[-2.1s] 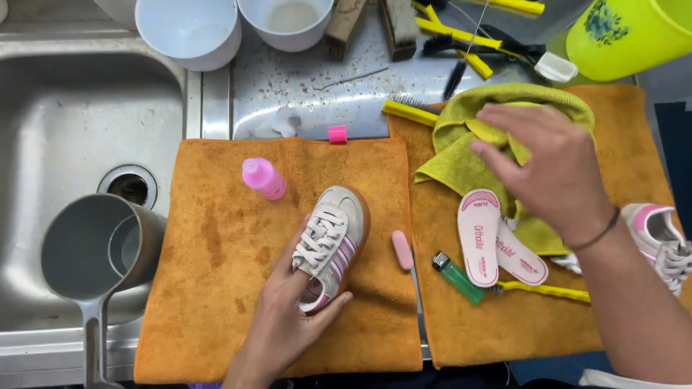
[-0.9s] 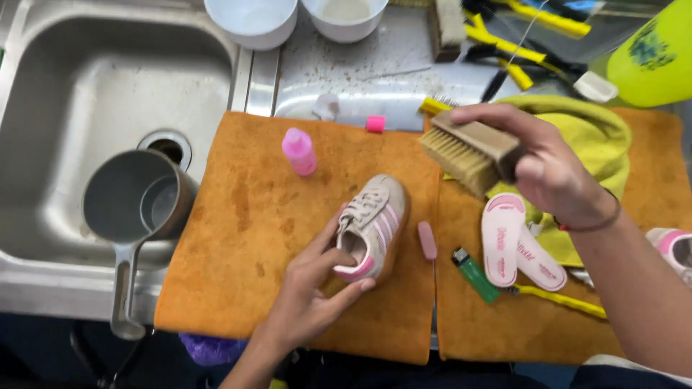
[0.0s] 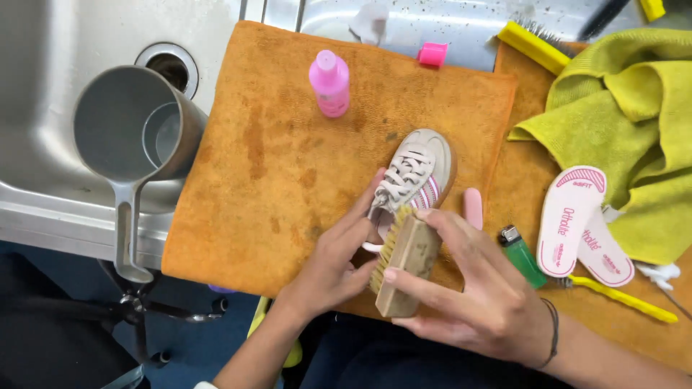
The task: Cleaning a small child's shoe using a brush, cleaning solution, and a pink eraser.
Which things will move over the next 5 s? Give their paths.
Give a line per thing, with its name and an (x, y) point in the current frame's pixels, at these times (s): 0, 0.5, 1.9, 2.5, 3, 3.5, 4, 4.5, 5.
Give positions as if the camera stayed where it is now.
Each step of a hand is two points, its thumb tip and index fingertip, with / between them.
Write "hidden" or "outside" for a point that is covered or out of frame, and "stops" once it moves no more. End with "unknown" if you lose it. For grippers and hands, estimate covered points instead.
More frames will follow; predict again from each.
small white sneaker with pink stripes: (413, 182) (410, 191) (406, 186) (408, 186) (406, 185) (391, 221) (377, 235) (387, 241) (342, 287)
wooden brush with tan bristles: (405, 263) (536, 167) (442, 204) (525, 112) (525, 102) (525, 102) (420, 200) (445, 162) (452, 190)
left hand: (387, 251)/(375, 254) (401, 254)/(379, 249) (400, 249)/(384, 245) (394, 247)/(368, 244) (394, 247)/(376, 240) (379, 282)/(355, 277) (380, 276)/(381, 247) (379, 279)/(379, 248) (361, 329)/(326, 308)
right hand: (399, 313)/(390, 278) (545, 221)/(562, 142) (433, 249)/(436, 200) (497, 163)/(524, 91) (429, 259)/(429, 201) (498, 176)/(529, 92) (410, 267)/(397, 194) (426, 223)/(424, 136) (453, 249)/(462, 156)

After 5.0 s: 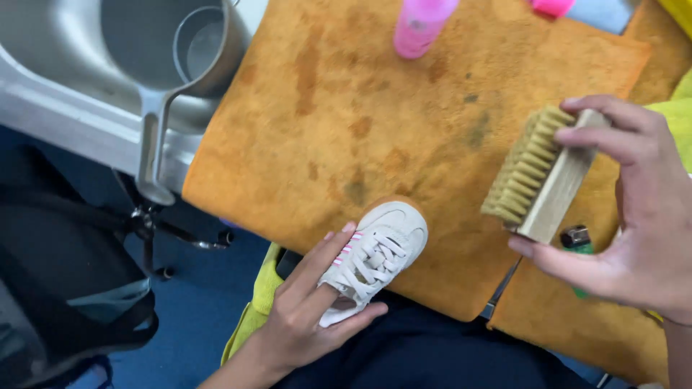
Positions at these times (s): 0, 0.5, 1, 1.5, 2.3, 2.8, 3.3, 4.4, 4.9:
small white sneaker with pink stripes: (373, 257) (342, 271) (346, 268) (343, 271) (349, 277) (353, 281) (353, 281) (352, 275) (325, 297)
wooden brush with tan bristles: (544, 175) (400, 227) (402, 213) (391, 232) (385, 232) (406, 285) (411, 246) (473, 206) (475, 213)
left hand: (388, 305)/(353, 277) (349, 300)/(319, 326) (350, 298)/(326, 310) (351, 300)/(322, 319) (351, 297)/(337, 304) (350, 311)/(340, 285) (349, 311)/(335, 302) (352, 293)/(342, 278) (291, 386)/(329, 288)
right hand: (516, 241)/(568, 133) (395, 270)/(378, 204) (401, 260)/(373, 193) (385, 274)/(362, 215) (381, 263)/(359, 201) (399, 338)/(395, 253) (402, 298)/(398, 213) (379, 326)/(369, 272) (442, 248)/(474, 165)

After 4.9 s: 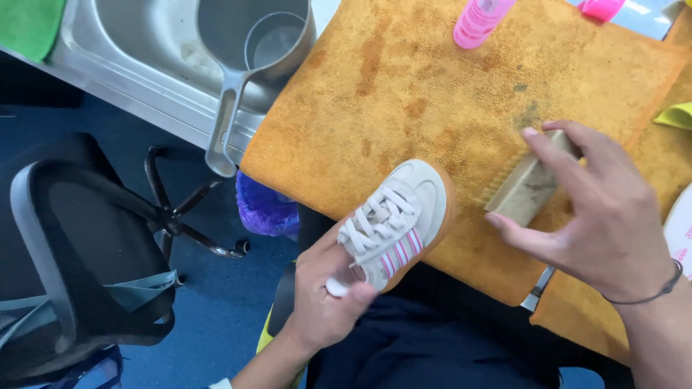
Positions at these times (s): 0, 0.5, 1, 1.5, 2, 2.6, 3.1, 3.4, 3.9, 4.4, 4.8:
small white sneaker with pink stripes: (395, 225) (455, 164) (462, 153) (462, 167) (438, 121) (464, 126) (504, 110) (471, 99) (545, 130) (500, 189) (515, 179)
wooden brush with tan bristles: (528, 179) (537, 216) (455, 283) (589, 203) (488, 242) (599, 270) outside (504, 241) (686, 200) (651, 143) (674, 116)
left hand: (368, 287)/(392, 230) (397, 197)/(441, 169) (409, 197)/(445, 155) (424, 213)/(451, 164) (429, 180)/(450, 174) (466, 178)/(474, 159) (522, 198)/(513, 141) (477, 150)/(487, 139) (523, 176)/(553, 172) (511, 161)/(495, 183) (516, 150)/(526, 155)
right hand: (490, 218)/(529, 134) (460, 268)/(540, 189) (420, 338)/(428, 281) (494, 262)/(603, 180) (432, 293)/(464, 236) (504, 335)/(588, 272) (550, 227)/outside (463, 290)/(483, 243) (607, 278)/outside (547, 198)/(660, 98) (585, 165)/(685, 72)

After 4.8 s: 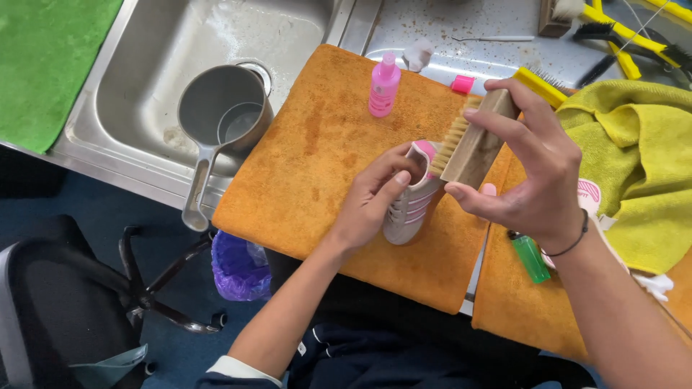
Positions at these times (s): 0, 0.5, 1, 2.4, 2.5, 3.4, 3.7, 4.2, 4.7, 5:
small white sneaker with pink stripes: (413, 197) (409, 203) (410, 188) (399, 196) (392, 189) (390, 164) (385, 160) (386, 161) stops
wooden brush with tan bristles: (472, 140) (474, 154) (473, 198) (513, 106) (510, 115) (514, 126) stops
pink oval eraser: (489, 191) (489, 191) (489, 191) (489, 191) (489, 191) (415, 142) (413, 143) (397, 148) (401, 134) (412, 132)
left hand: (407, 176)/(419, 180) (434, 172)/(446, 152) (412, 150)/(441, 133) (395, 160)/(412, 135) (384, 151)/(400, 130) (391, 130)/(413, 121) (384, 132)/(406, 117) (388, 136)/(410, 120) stops
right hand: (443, 178)/(470, 116) (448, 210)/(469, 134) (433, 250)/(469, 182) (479, 119)/(516, 82) (487, 131)/(514, 91) (399, 166)/(422, 128) (404, 161)/(420, 131) (383, 172)/(400, 137) (389, 152)/(405, 127) (394, 150)/(417, 121)

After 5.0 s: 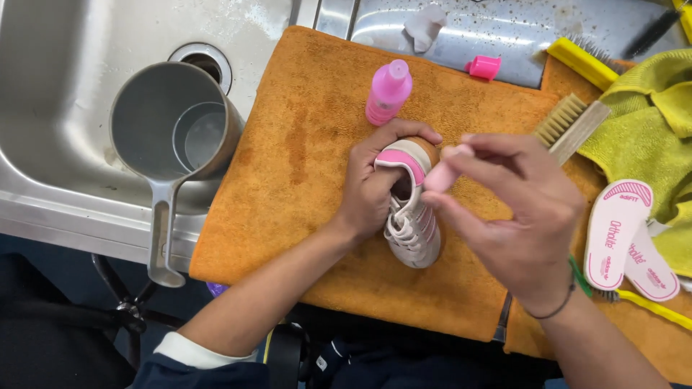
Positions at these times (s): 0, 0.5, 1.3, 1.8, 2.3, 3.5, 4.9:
small white sneaker with pink stripes: (411, 203) (408, 205) (405, 222) (409, 227) (407, 231) (408, 244) (422, 253)
pink oval eraser: (446, 171) (437, 216) (443, 202) (454, 225) (474, 191) (471, 185) (478, 234)
left hand: (412, 167)/(434, 141) (407, 173)/(434, 145) (417, 182)/(466, 136) (429, 186)/(471, 133) (426, 193)/(476, 148) (440, 214)/(464, 200) (448, 217)/(491, 197)
right hand: (419, 191)/(450, 153) (418, 236)/(433, 206) (430, 229)/(427, 201) (443, 258)/(443, 229) (462, 223)/(465, 194) (454, 217)/(453, 188) (453, 259)/(464, 236)

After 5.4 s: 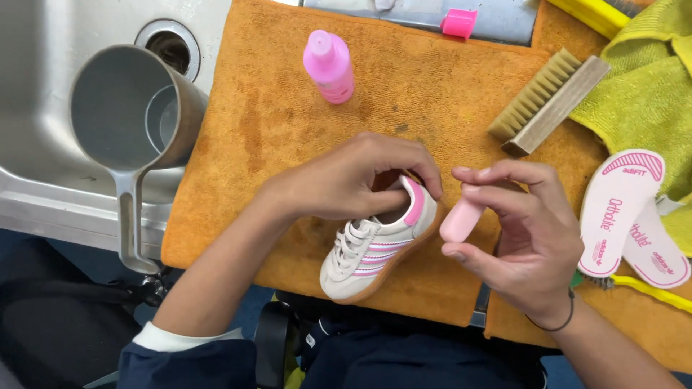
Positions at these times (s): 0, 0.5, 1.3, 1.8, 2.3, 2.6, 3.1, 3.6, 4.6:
pink oval eraser: (462, 218) (442, 209) (433, 208) (448, 239) (454, 195) (448, 210) (441, 243) (441, 235) (443, 220)
left hand: (400, 190)/(437, 197) (404, 183)/(423, 185) (413, 190)/(419, 193) (416, 195)/(425, 196) (420, 205)/(431, 199) (424, 208)/(437, 193) (420, 206)/(433, 196) (422, 209)/(434, 197) (424, 210)/(434, 198)
right hand: (444, 246)/(468, 193) (425, 236)/(443, 201) (425, 234)/(429, 206) (438, 265)/(443, 241) (443, 212)/(456, 185) (434, 230)/(448, 205) (431, 271)/(440, 245) (427, 259)/(441, 233) (433, 248)/(444, 218)

